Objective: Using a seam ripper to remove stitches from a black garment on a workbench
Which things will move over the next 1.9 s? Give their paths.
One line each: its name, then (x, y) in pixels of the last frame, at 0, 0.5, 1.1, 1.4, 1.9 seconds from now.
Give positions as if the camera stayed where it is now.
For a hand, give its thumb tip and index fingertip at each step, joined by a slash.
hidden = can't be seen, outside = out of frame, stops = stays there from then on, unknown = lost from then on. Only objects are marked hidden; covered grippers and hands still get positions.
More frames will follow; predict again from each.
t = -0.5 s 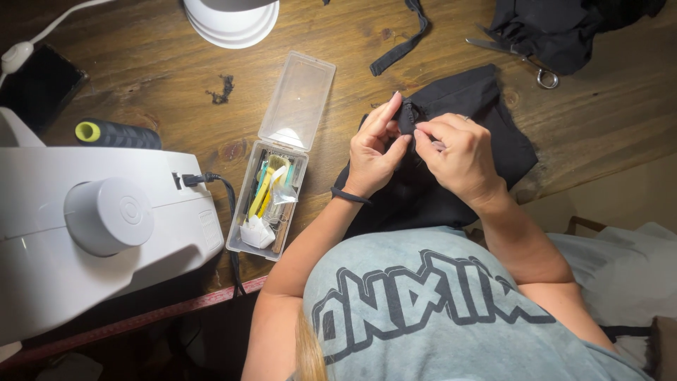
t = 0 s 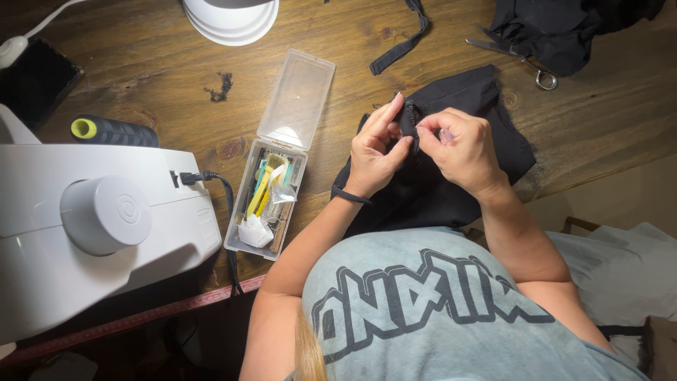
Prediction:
left hand: (411, 136)/(397, 98) (413, 137)/(399, 99) (404, 126)/(392, 100) (407, 128)/(393, 103) (399, 120)/(391, 112)

